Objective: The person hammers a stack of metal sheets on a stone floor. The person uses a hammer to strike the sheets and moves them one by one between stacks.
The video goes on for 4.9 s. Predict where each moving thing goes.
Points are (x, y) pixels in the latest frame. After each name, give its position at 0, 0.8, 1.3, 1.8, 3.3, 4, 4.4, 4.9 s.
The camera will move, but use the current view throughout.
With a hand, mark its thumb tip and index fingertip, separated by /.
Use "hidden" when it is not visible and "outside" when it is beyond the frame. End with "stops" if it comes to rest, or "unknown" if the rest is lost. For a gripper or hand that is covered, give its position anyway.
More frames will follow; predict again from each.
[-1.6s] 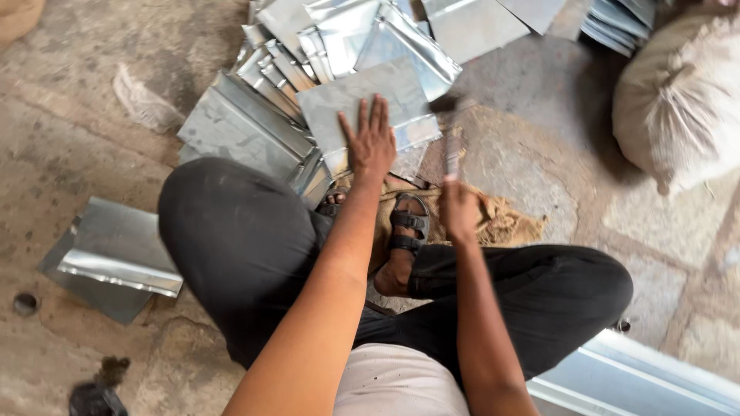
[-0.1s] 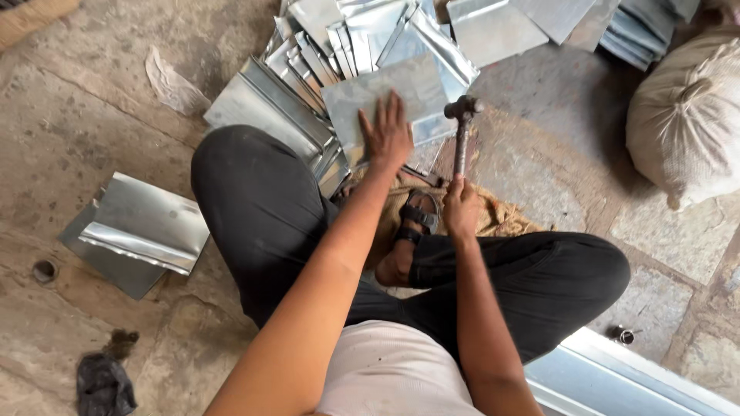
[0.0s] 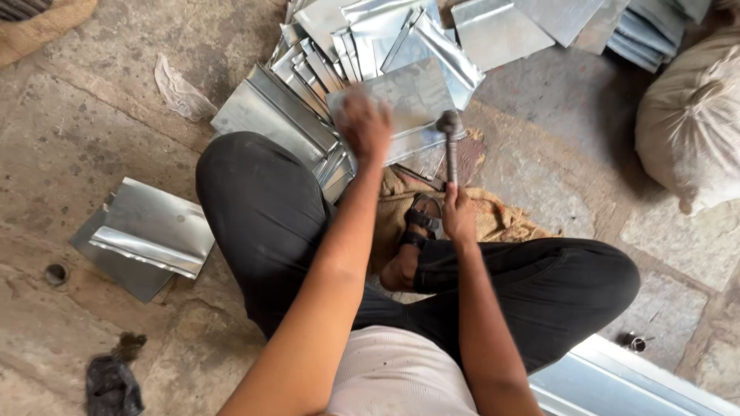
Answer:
hammer: (450, 148) (450, 146) (421, 150) (422, 153) (431, 134) (533, 124) (443, 139) (433, 146)
ridged galvanized metal sheet: (395, 112) (405, 97) (414, 95) (409, 88) (394, 86) (403, 92) (404, 89) (394, 93)
left hand: (383, 105)/(358, 87) (355, 79)/(333, 74) (357, 61)/(345, 70) (371, 64)/(355, 66) (364, 83)/(335, 90) (365, 85)/(342, 96) (367, 80)/(343, 85) (355, 82)/(332, 87)
right hand: (452, 180)/(447, 193) (452, 181)/(444, 193) (424, 185)/(429, 196) (426, 186)/(432, 195) (431, 184)/(428, 202) (479, 193)/(462, 204) (453, 194)/(446, 216) (432, 208)/(425, 226)

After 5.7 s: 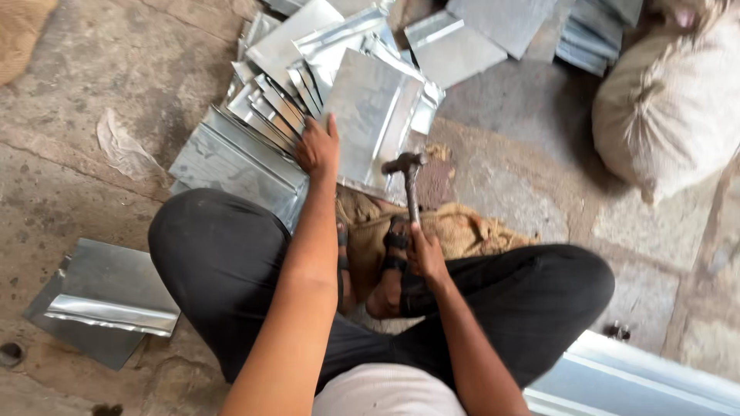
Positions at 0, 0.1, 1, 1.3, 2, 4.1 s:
hammer: (410, 187) (413, 187) (412, 182) (410, 181) (447, 186) (373, 198)
ridged galvanized metal sheet: (370, 118) (364, 120) (419, 80) stops
ridged galvanized metal sheet with spots: (234, 164) (234, 164) (234, 164) (246, 166) (380, 112) (355, 102)
left hand: (331, 117)/(313, 130) (323, 119)/(308, 135) (314, 100)/(293, 102) (301, 150)/(287, 153) (381, 169)/(382, 152) (323, 107)/(310, 110)
right hand: (414, 227)/(411, 246) (412, 227)/(413, 247) (402, 228)/(412, 229) (397, 224)/(402, 227) (428, 214)/(430, 219) (388, 231)/(389, 238)

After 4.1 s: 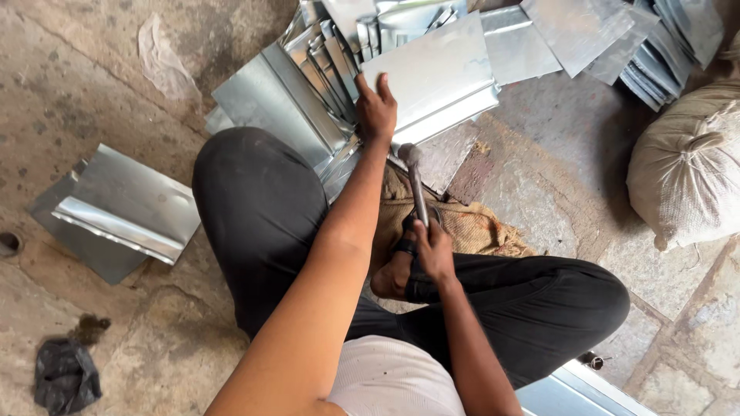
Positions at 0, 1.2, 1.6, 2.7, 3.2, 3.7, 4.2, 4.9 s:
hammer: (415, 183) hidden (654, 239) (482, 162) (569, 207) (733, 292) (735, 229) outside
ridged galvanized metal sheet with spots: (428, 79) (431, 84) (434, 87) (430, 100) (419, 94) (420, 94) (419, 104) (414, 102)
left hand: (384, 75)/(369, 73) (385, 78)/(367, 77) (384, 78)/(369, 79) (377, 88)/(358, 85) (366, 92)/(350, 92) (364, 94)/(349, 93) (364, 99)/(353, 100) (357, 95)/(348, 98)
right hand: (424, 221)/(420, 227) (479, 207)/(465, 219) (613, 253)/(567, 235) (477, 205)/(469, 222) (490, 192)/(475, 195) (695, 283)/(664, 236) (676, 252)/(631, 226) (687, 250)/(647, 226)

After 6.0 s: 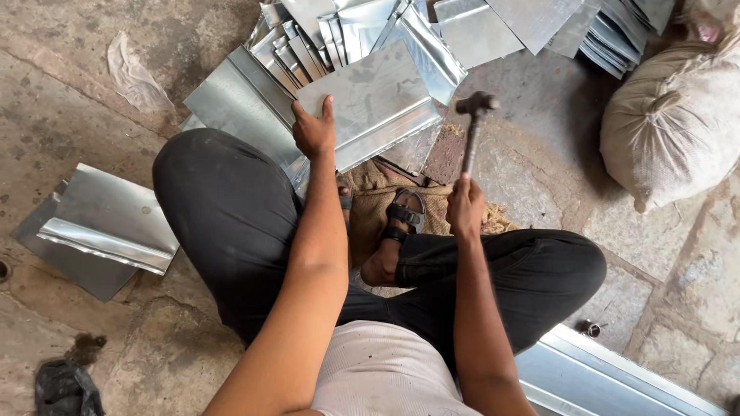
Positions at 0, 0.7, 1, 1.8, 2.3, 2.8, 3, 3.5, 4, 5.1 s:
hammer: (473, 133) (447, 135) (656, 129) (640, 181) (583, 102) (478, 107) (640, 155) (563, 104) (469, 119) hidden
left hand: (332, 97)/(298, 102) (402, 109)/(403, 79) (389, 116)/(382, 83) (396, 112)/(391, 81) (391, 107)/(388, 76) stops
right hand: (465, 177)/(452, 192) (447, 176)/(439, 192) (564, 190)/(525, 182) (569, 196)/(538, 182) (537, 171)/(510, 178) (473, 164)/(460, 182) (571, 201)/(542, 188) (523, 172)/(500, 175) (459, 165)/(452, 178) (452, 179)/(447, 186)

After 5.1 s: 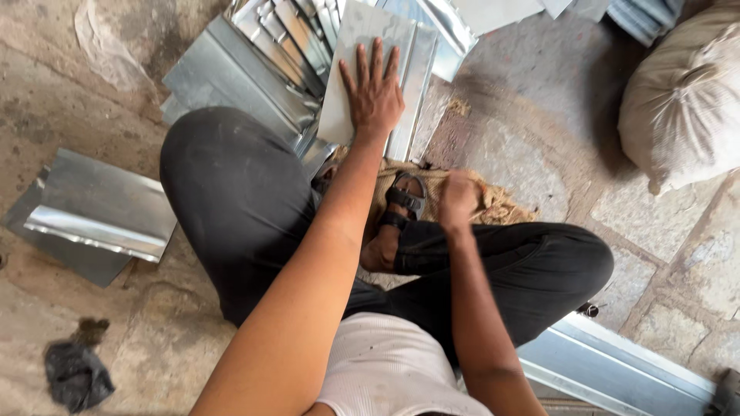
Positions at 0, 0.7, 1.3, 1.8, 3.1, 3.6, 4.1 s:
hammer: hidden (453, 122) (443, 132) (576, 157) hidden (654, 247) (651, 176)
ridged galvanized metal sheet with spots: (378, 79) (375, 78) (375, 72) (379, 77) (381, 68) (379, 61) (376, 58)
left hand: (397, 81)/(394, 46) (397, 83)/(392, 44) (389, 88)/(387, 41) (394, 81)/(391, 41) (387, 89)/(387, 50) stops
right hand: (455, 167)/(449, 173) (457, 174)/(449, 190) (444, 182)/(437, 190) (484, 178)/(474, 174) (479, 184)/(490, 166) (558, 223)/(542, 206) (546, 212)/(523, 203)

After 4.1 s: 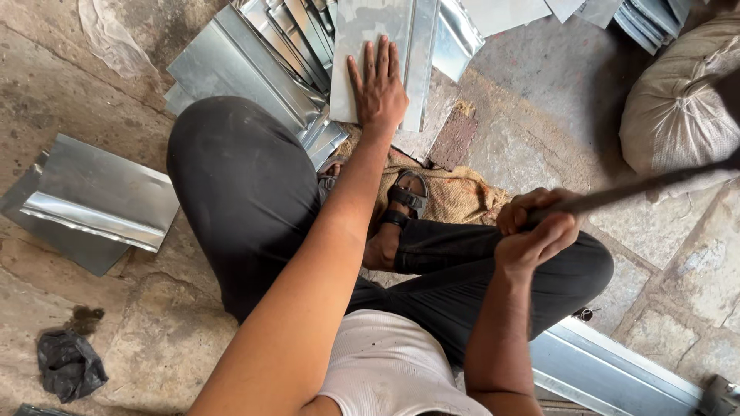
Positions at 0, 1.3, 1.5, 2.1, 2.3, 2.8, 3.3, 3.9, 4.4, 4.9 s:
hammer: (659, 183) (434, 158) (457, 155) (455, 156) (454, 154) (482, 173) (496, 164) (469, 152) (479, 142) (634, 158)
ridged galvanized metal sheet with spots: (385, 55) (383, 52) (388, 49) (408, 64) (404, 62) (475, 90) (415, 65) (404, 56) (409, 45) (408, 40)
left hand: (390, 87)/(389, 42) (388, 77)/(389, 34) (395, 82)/(399, 39) (378, 63)/(360, 31) (374, 49)/(355, 48) (444, 99)/(454, 100) (375, 63)/(370, 33) (378, 60)/(340, 28) (414, 67)/(390, 31) (411, 59)/(389, 24)
right hand: (554, 215)/(529, 205) (437, 201)/(434, 201) (449, 200)/(441, 211) (451, 199)/(447, 212) (451, 197)/(441, 209) (473, 196)/(460, 206) (476, 196)/(462, 205) (458, 195)/(450, 191) (459, 188)/(455, 197) (559, 204)/(523, 221)

